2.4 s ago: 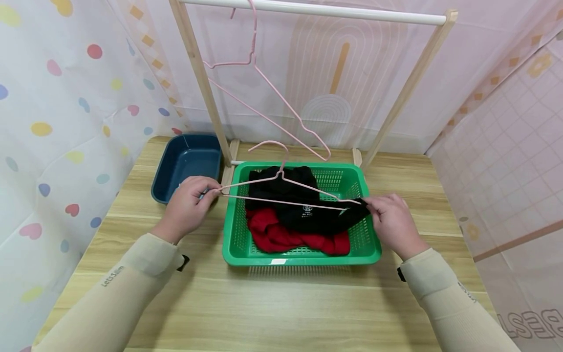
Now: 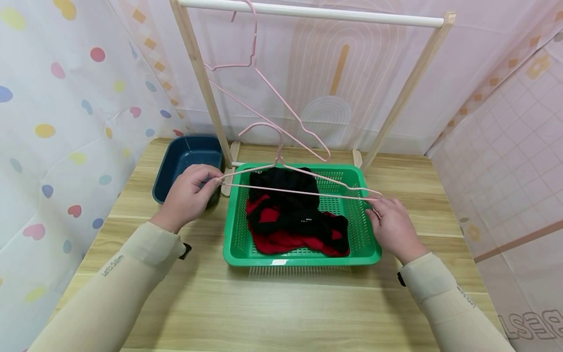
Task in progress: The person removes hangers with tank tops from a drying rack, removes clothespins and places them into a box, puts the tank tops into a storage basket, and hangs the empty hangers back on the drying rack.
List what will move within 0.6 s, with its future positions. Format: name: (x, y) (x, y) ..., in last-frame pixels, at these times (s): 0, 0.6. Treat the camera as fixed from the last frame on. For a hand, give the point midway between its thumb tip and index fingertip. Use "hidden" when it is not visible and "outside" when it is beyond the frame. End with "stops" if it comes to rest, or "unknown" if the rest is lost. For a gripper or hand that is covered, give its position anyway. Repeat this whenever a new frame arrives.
pink wire hanger: (286, 179) (297, 169)
left hand: (210, 181) (217, 167)

